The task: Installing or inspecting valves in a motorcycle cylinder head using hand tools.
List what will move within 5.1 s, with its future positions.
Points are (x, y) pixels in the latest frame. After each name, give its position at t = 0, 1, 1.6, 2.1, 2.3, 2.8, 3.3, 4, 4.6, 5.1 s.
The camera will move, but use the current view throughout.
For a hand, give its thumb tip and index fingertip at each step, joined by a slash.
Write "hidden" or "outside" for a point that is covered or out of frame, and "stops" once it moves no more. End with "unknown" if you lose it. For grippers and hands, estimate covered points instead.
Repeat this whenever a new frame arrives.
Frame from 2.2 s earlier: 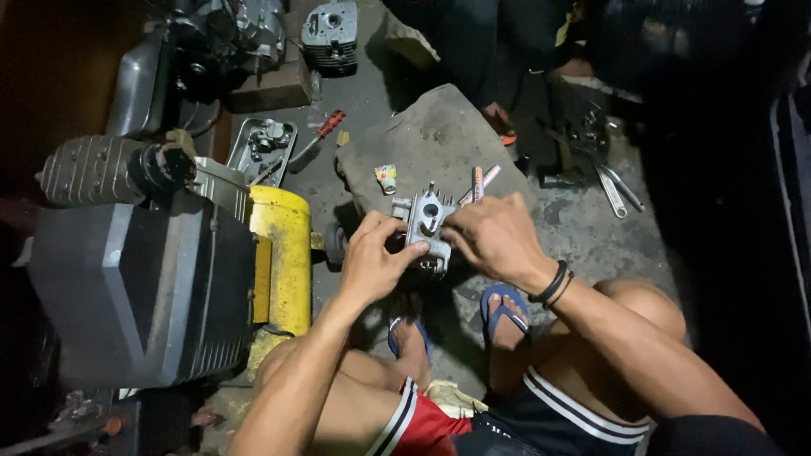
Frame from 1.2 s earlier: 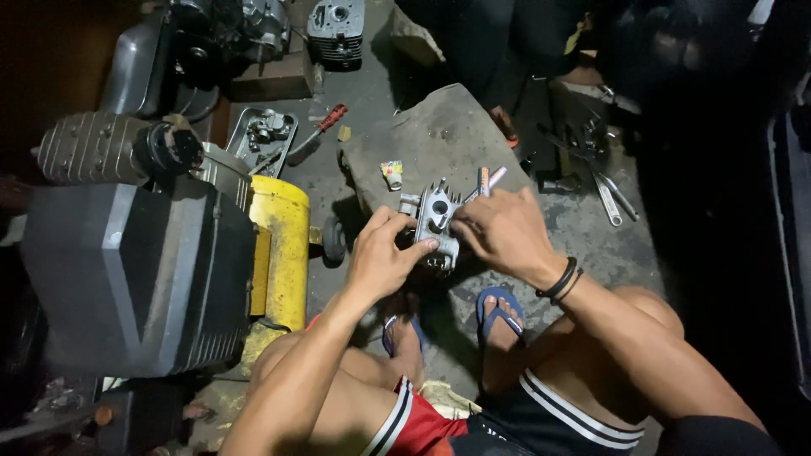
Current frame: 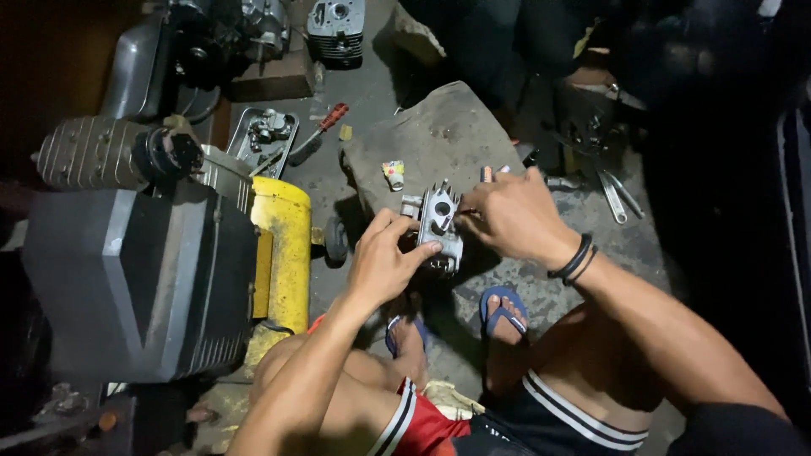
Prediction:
silver cylinder head with studs: (436, 228) (436, 228) (435, 229) (434, 229) (433, 229) (433, 235) (404, 206) (434, 231) (418, 236) (438, 237)
thin metal rod tool: hidden hidden hidden hidden hidden (504, 186) (546, 188) (536, 184) (529, 184) (532, 190)
left hand: (438, 249)/(420, 232) (437, 249)/(419, 231) (438, 250)/(418, 232) (435, 254)/(414, 236) (435, 257)/(414, 235) (465, 294)/(410, 222) (418, 228)/(375, 184) (449, 276)/(424, 213) (444, 281)/(386, 221) (451, 295)/(405, 216)
right hand: (469, 216)/(467, 213) (466, 222)/(470, 216) (464, 223)/(464, 216) (462, 229)/(464, 229) (466, 229)/(466, 221) (506, 193)/(499, 192) (542, 185)/(549, 173) (545, 187)/(544, 177) (536, 187)/(532, 181) (529, 197)/(529, 185)

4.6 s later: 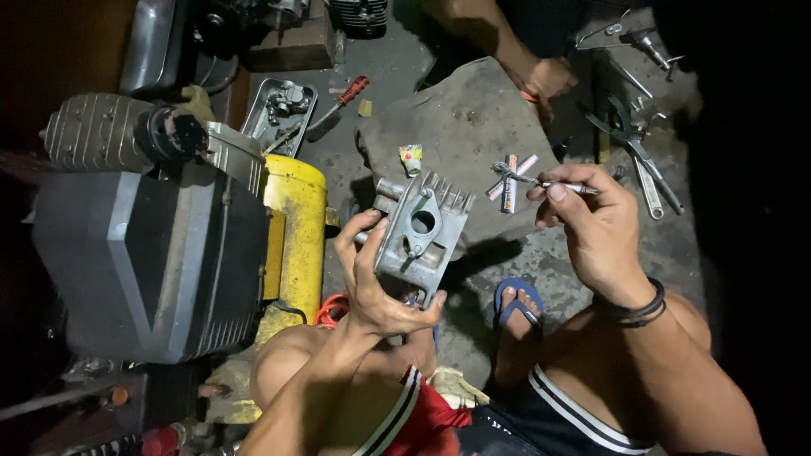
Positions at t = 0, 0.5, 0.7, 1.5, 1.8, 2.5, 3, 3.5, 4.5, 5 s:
silver cylinder head with studs: (421, 237) (442, 238) (446, 238) (446, 247) (442, 249) (426, 247) (415, 251) (428, 251) (430, 245) (434, 245)
thin metal rod tool: (547, 184) (549, 191) (547, 199) (485, 197) (474, 210) (459, 209) (445, 233) (442, 223) (455, 209) (460, 226)
left hand: (447, 284)/(387, 221) (452, 300)/(409, 214) (447, 279)/(419, 211) (451, 264)/(431, 212) (444, 265)/(426, 214) (420, 261)/(403, 208) (384, 229)/(390, 202) (397, 216)/(402, 186) (410, 212)/(407, 191) (398, 213)/(409, 192)
right hand: (554, 188)/(552, 179) (545, 199)/(547, 184) (536, 207)/(545, 192) (479, 209)/(470, 204) (466, 227)/(461, 212) (458, 220)/(453, 208) (437, 242)/(437, 234) (433, 230)/(432, 219) (445, 213)/(440, 206) (456, 234)/(453, 222)

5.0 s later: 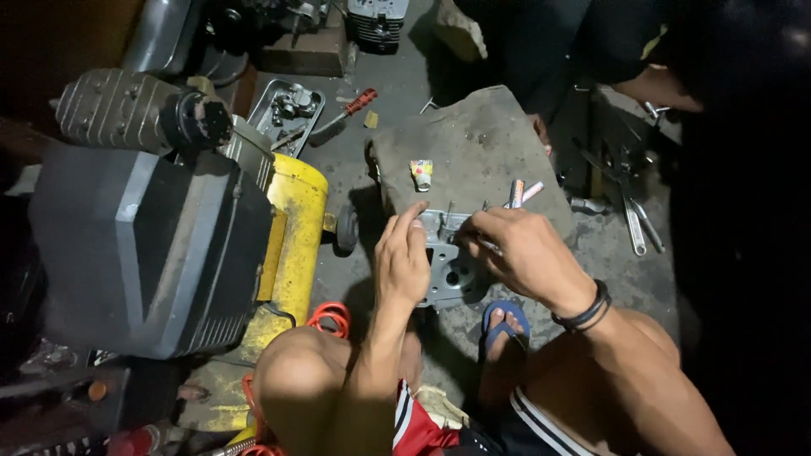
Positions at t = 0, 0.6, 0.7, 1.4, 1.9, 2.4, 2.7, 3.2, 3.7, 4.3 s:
thin metal rod tool: (480, 242) (474, 233) (475, 234) (472, 223) (480, 225) (478, 229) (483, 226) (499, 217) (508, 209) (497, 215)
left hand: (417, 225)/(428, 205) (410, 223)/(416, 204) (406, 222)/(413, 205) (407, 224)/(413, 207) (404, 224)/(411, 209) (407, 222)/(411, 206) (407, 222)/(410, 206) (402, 223)/(403, 208) (397, 222)/(403, 211) (392, 227)/(401, 215)
right hand: (476, 250)/(474, 237) (461, 239)/(466, 234) (462, 236)/(468, 225) (459, 226)/(464, 217) (468, 233)/(466, 219) (468, 228)/(472, 221) (490, 214)/(481, 210) (486, 221)/(483, 215) (501, 213)/(508, 205) (482, 214)/(480, 213)

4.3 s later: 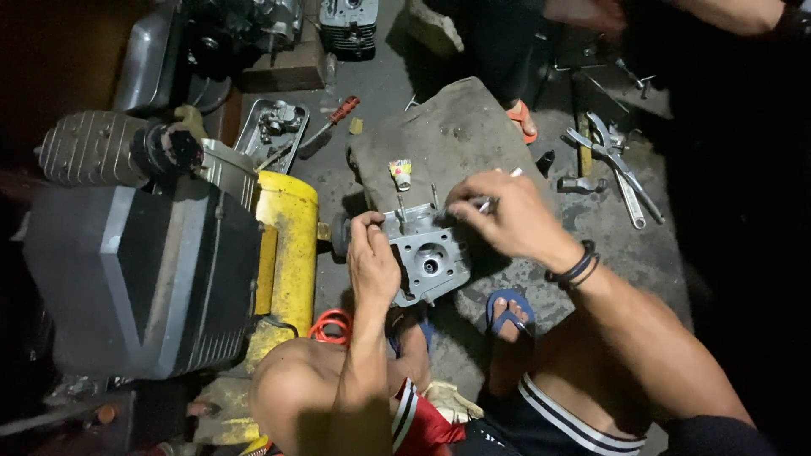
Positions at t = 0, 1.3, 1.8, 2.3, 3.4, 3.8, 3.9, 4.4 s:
thin metal rod tool: (473, 206) (446, 215) (443, 217) (444, 211) (441, 214) (447, 218) (448, 206) (460, 201)
left hand: (374, 228)/(383, 216) (386, 225)/(400, 214) (386, 226)/(398, 216) (386, 220)/(394, 216) (387, 216)/(384, 211) stops
right hand: (459, 207)/(457, 206) (435, 218)/(443, 210) (430, 221)/(437, 217) (433, 213)/(434, 208) (440, 207)/(440, 200) (446, 225)/(445, 210) (448, 207)/(453, 195) (455, 196)/(460, 188)

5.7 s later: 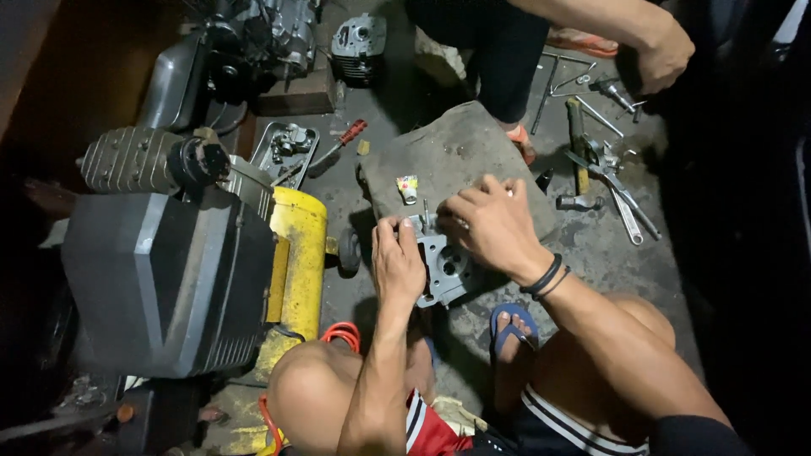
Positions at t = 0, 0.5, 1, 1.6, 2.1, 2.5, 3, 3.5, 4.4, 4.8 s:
right hand: (452, 225)/(456, 215) (452, 222)/(457, 215) (453, 236)/(448, 216) (453, 229)/(452, 211) (448, 217)/(444, 214) (459, 205)/(457, 194) (442, 236)/(434, 224) (451, 237)/(445, 219) (445, 229)/(446, 215) (445, 226)/(446, 215)

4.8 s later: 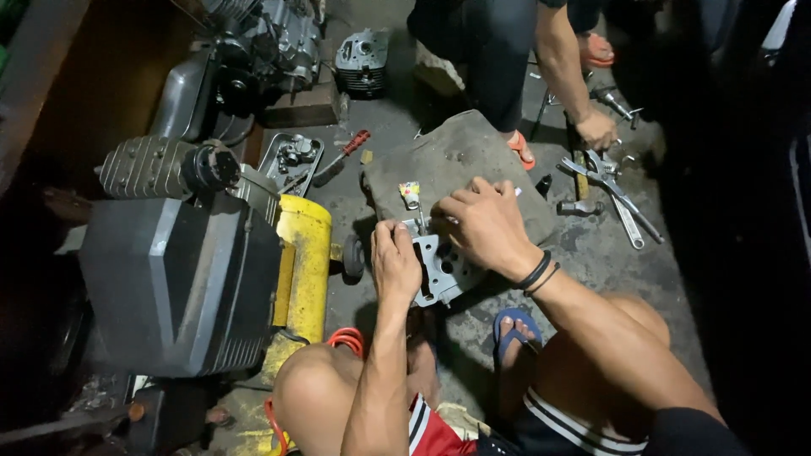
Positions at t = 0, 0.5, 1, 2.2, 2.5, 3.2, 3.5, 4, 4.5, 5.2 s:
silver cylinder head with studs: (442, 265) (437, 261) (413, 254) (417, 253) stops
thin metal rod tool: (447, 219) (461, 222) (603, 197) hidden hidden hidden hidden hidden hidden hidden
left hand: (403, 227)/(402, 228) (399, 222)/(399, 227) (376, 214)/(369, 218) (375, 223)/(362, 221) stops
right hand: (447, 228)/(448, 218) (454, 226)/(456, 214) (592, 209)/(593, 185) (583, 209)/(587, 147) (583, 209)/(593, 143) (582, 208)/(599, 139) (582, 209)/(596, 142) (581, 207)/(606, 138) stops

